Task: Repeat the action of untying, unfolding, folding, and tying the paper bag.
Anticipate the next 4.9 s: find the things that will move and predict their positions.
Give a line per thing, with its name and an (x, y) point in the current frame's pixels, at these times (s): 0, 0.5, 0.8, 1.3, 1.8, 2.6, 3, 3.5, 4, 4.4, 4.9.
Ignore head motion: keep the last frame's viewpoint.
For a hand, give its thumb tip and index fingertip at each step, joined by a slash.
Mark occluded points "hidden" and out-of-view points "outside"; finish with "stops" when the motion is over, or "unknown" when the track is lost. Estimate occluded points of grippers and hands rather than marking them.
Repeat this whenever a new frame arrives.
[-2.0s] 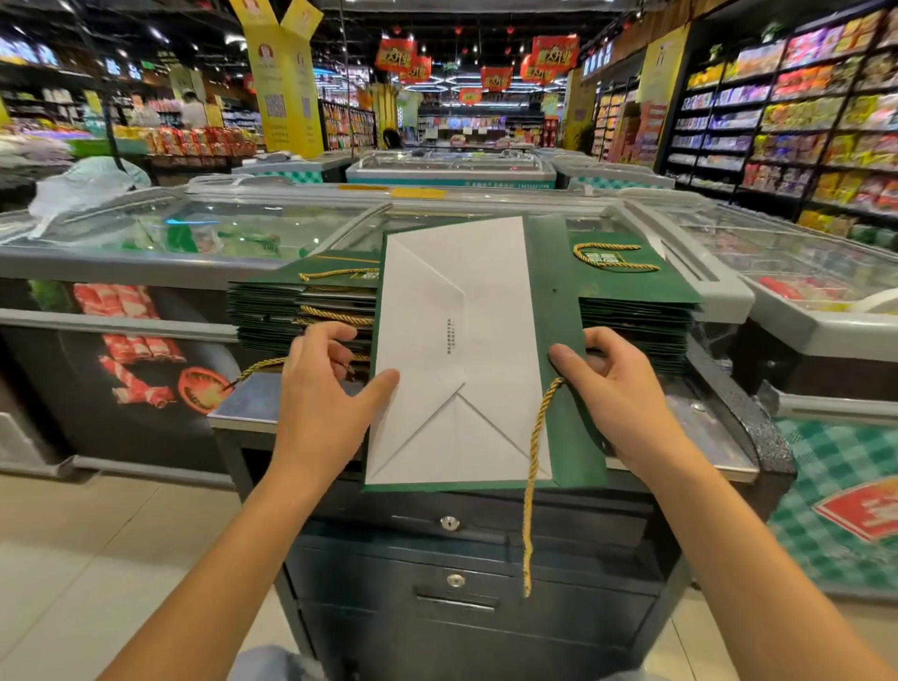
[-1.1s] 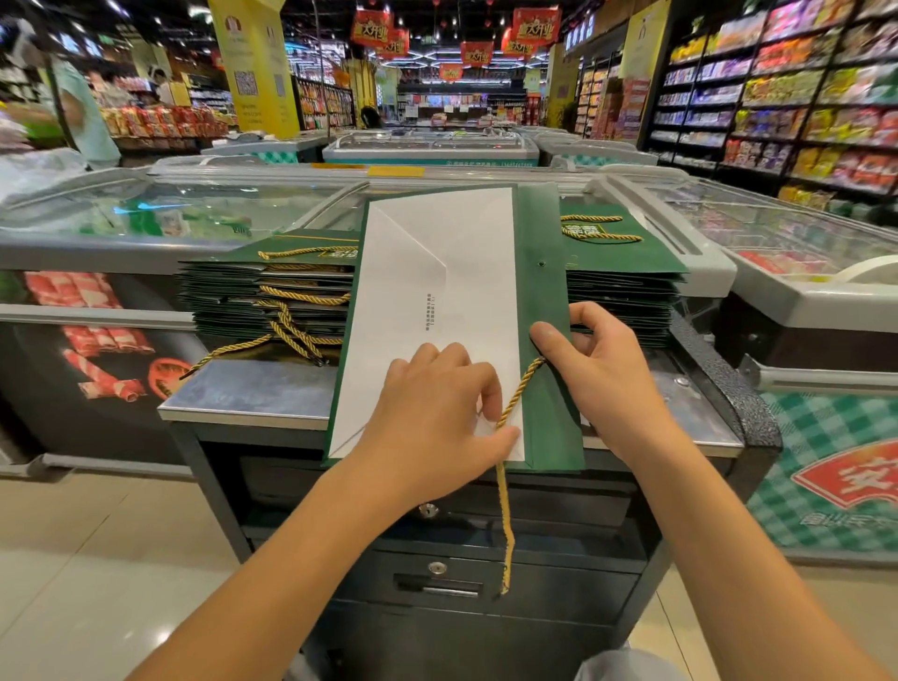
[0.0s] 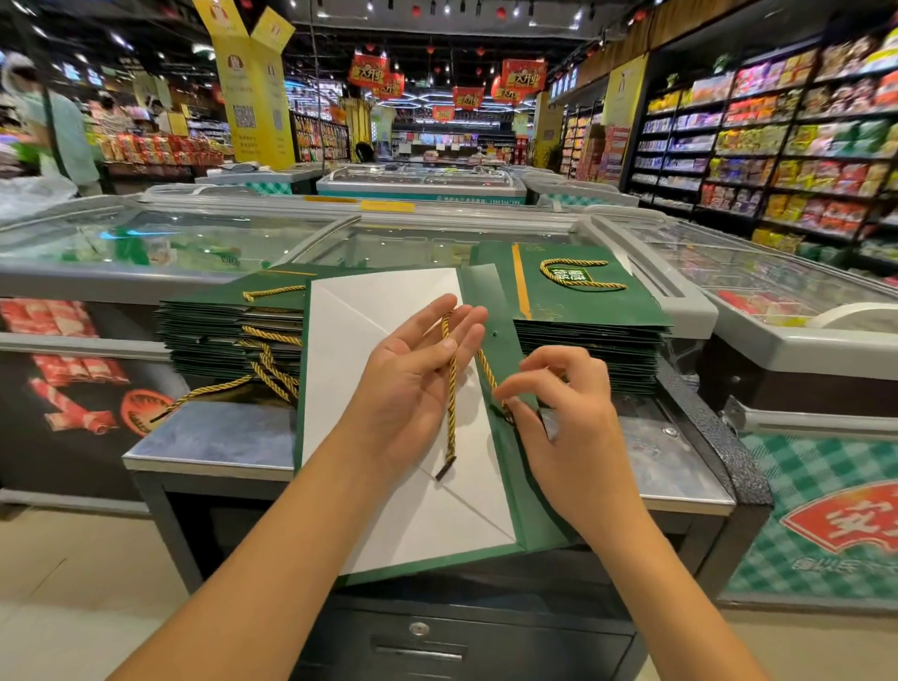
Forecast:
green paper gift bag with gold rope handles: (428, 414) (424, 414) (426, 410) (417, 428) (422, 463) (425, 496) (425, 496) (415, 492) stops
left hand: (456, 347)/(459, 306) (459, 345)/(456, 306) (463, 344)/(459, 307) (445, 343)/(443, 324) (504, 422)/(511, 398) (492, 443)/(491, 438) (479, 413)/(480, 410) (469, 391)/(470, 388) (472, 384)/(477, 375) (499, 374)/(486, 384) (474, 385)/(477, 389)
right hand: (515, 404)/(502, 393) (459, 447)/(456, 433) (460, 440)/(473, 444) (491, 399)/(474, 403) (495, 398)/(527, 404) (509, 392)/(501, 371) (505, 401)/(500, 384) (507, 400)/(499, 364) (501, 396)/(489, 357) (492, 411)/(482, 363) (487, 399)/(485, 386)

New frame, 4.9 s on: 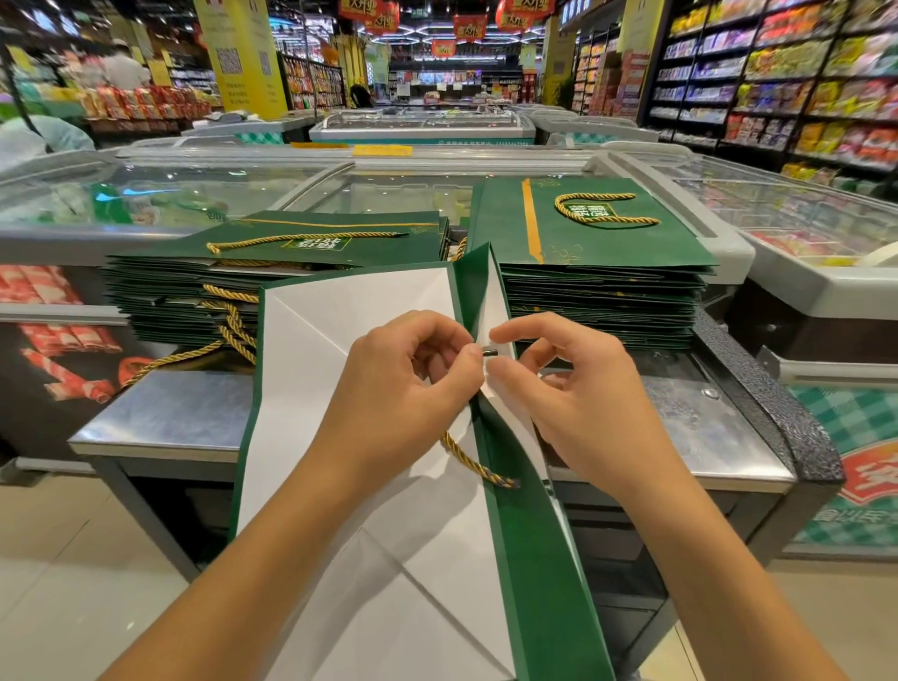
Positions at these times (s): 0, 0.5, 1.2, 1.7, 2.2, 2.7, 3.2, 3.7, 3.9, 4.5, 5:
green paper gift bag with gold rope handles: (410, 470) (411, 468) (412, 468) (409, 470) (404, 475) (400, 479) (401, 478) (426, 432) (451, 338) (256, 101) (404, 194)
left hand: (474, 346)/(478, 351) (485, 347)/(481, 353) (464, 347)/(478, 346) (410, 336)/(405, 351) (361, 362)/(359, 386) (421, 394)/(403, 384) (364, 355)/(370, 362) (369, 328)/(370, 330) (356, 245)/(370, 208) (394, 175)/outside (309, 207)/(290, 94)
right hand: (491, 362)/(489, 347) (578, 319)/(574, 325) (483, 374)/(501, 291) (491, 390)/(500, 314) (490, 393)/(498, 316) (488, 394)/(496, 315) (487, 391)/(494, 305) (511, 329)/(506, 290) (536, 198)/(560, 146) outside (509, 217)/(539, 125)

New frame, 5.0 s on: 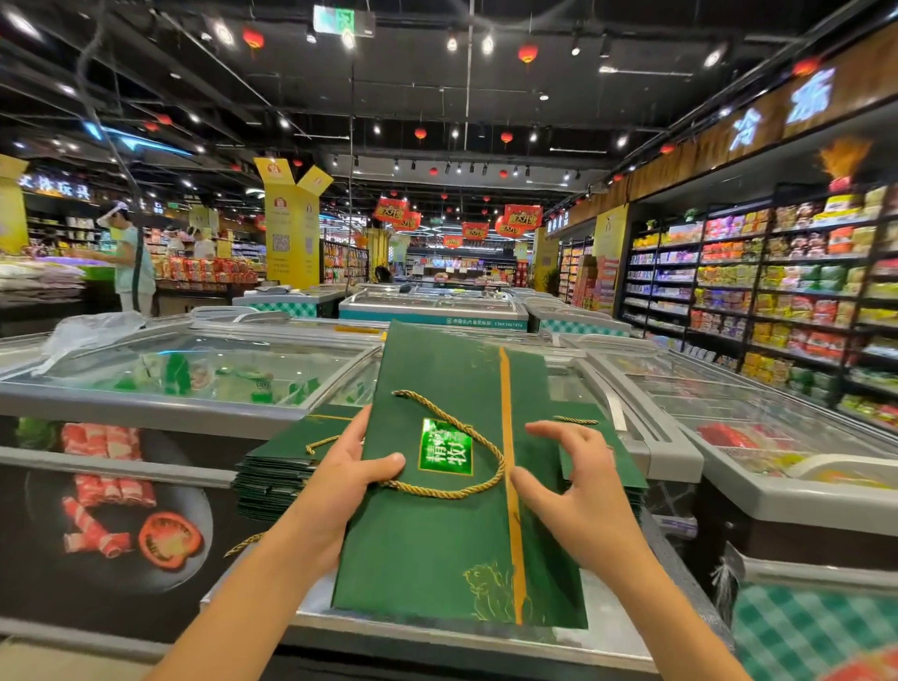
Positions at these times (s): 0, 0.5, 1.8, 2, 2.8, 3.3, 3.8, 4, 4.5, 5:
green paper gift bag with gold rope handles: (463, 470) (538, 428) (547, 443) (545, 453) (553, 437) stops
green paper gift bag with gold rope handles: (312, 438) (312, 438) (312, 438) (312, 438) (312, 438) (367, 442) (364, 441) (357, 429) (340, 418) (349, 482)
left hand: (408, 464)/(404, 403) (495, 425)/(469, 379) (533, 430)/(533, 412) (535, 440)/(533, 421) (361, 426)/(359, 429) (275, 438)/(265, 453) (267, 450)/(258, 448) (250, 454)/(251, 445) (197, 475)/(202, 456) (203, 547)/(194, 528)
right hand: (513, 476)/(527, 430) (568, 446)/(599, 418) (549, 436)/(562, 417) (548, 445)/(561, 426) (449, 435)/(461, 428) (405, 449)/(447, 464) (393, 455)/(443, 479) (387, 456)/(441, 466) (424, 453)/(436, 426) (443, 536)/(447, 505)

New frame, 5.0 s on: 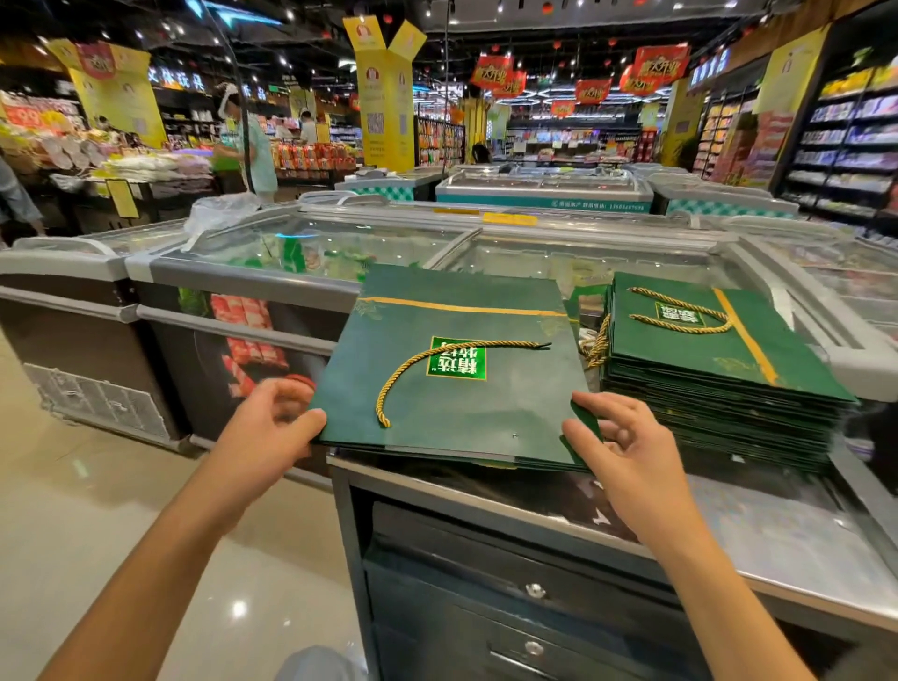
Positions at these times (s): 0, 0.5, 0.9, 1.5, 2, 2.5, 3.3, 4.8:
left hand: (320, 408)/(311, 390) (541, 357)/(544, 323) (540, 346)/(540, 350) (503, 387)/(513, 385) (508, 391)/(522, 396) (517, 401)/(530, 407) (514, 399)/(531, 391) (440, 374)/(454, 352)
right hand: (565, 427)/(570, 396) (572, 421)/(573, 393) (570, 419)/(571, 388) (557, 432)/(550, 400) (556, 434)/(551, 402) (558, 436)/(549, 404) (555, 432)/(555, 425) (545, 422)/(542, 389)

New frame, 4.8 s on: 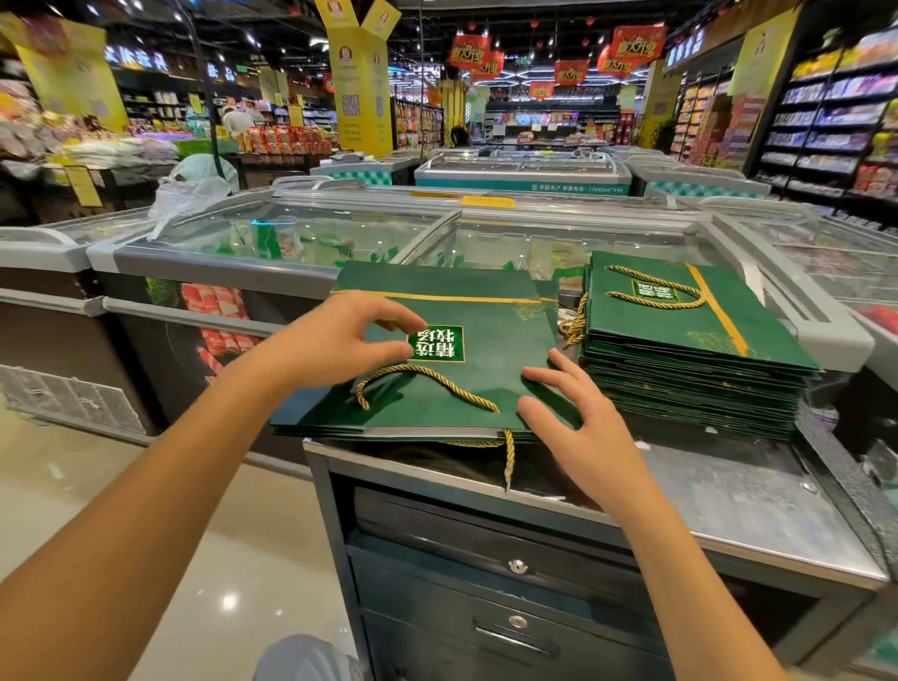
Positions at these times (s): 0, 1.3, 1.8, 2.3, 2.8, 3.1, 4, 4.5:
green paper gift bag with gold rope handles: (435, 351) (432, 350) (434, 347) (430, 349) (430, 348) (431, 348) (485, 256) (449, 340)
left hand: (417, 355)/(430, 332) (436, 234)/(447, 230) (451, 199)/(476, 178) (432, 296)/(442, 271) (307, 371)/(307, 353) (301, 347)/(314, 336) (412, 381)/(408, 359) (315, 356)/(361, 341)
right hand: (523, 399)/(520, 366) (521, 407)/(516, 371) (524, 405)/(517, 371) (520, 411)/(517, 374) (470, 399)/(472, 353) (386, 407)/(381, 341) (550, 276)/(558, 249) (486, 369)/(503, 367)

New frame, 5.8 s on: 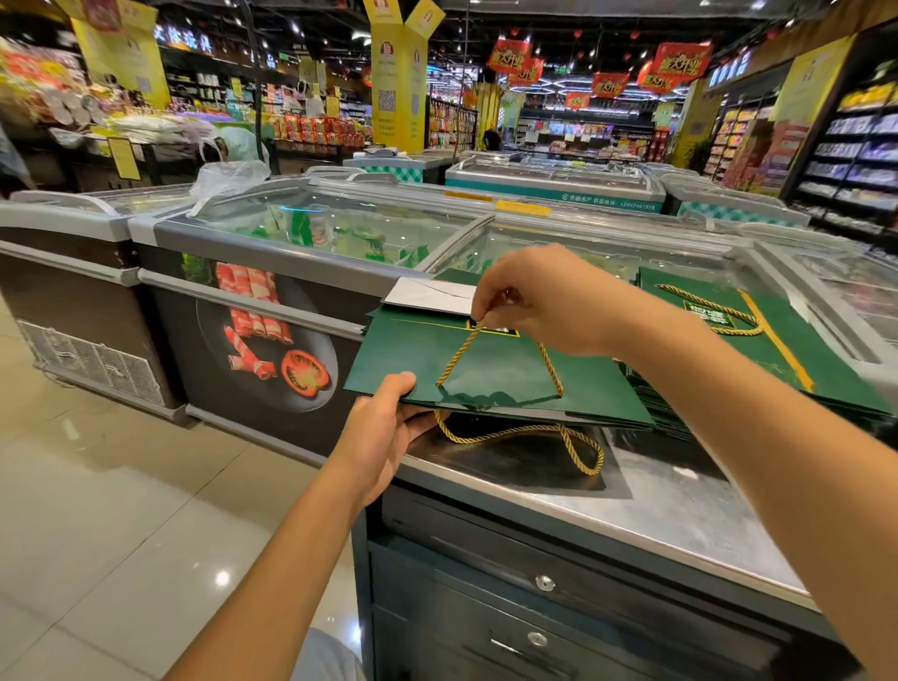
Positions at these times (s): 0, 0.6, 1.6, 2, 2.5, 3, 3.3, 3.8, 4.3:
green paper gift bag with gold rope handles: (491, 358) (494, 354) (495, 355) (494, 340) (512, 211) (569, 222) (531, 240) (615, 249) (752, 321)
left hand: (415, 377)/(433, 366) (416, 378)/(430, 361) (417, 379)/(438, 371) (423, 355)/(438, 343) (453, 315)/(471, 318) (490, 349)/(437, 297) (430, 338)/(383, 271) (539, 273)/(509, 209) (668, 317)/(626, 266)
right hand: (490, 312)/(477, 314) (511, 241)/(500, 242) (515, 278)/(501, 277) (460, 410)/(441, 336) (574, 249)/(547, 191) (658, 229)/(667, 204) (675, 262)/(697, 223) (741, 284)/(765, 248) (877, 364)/outside

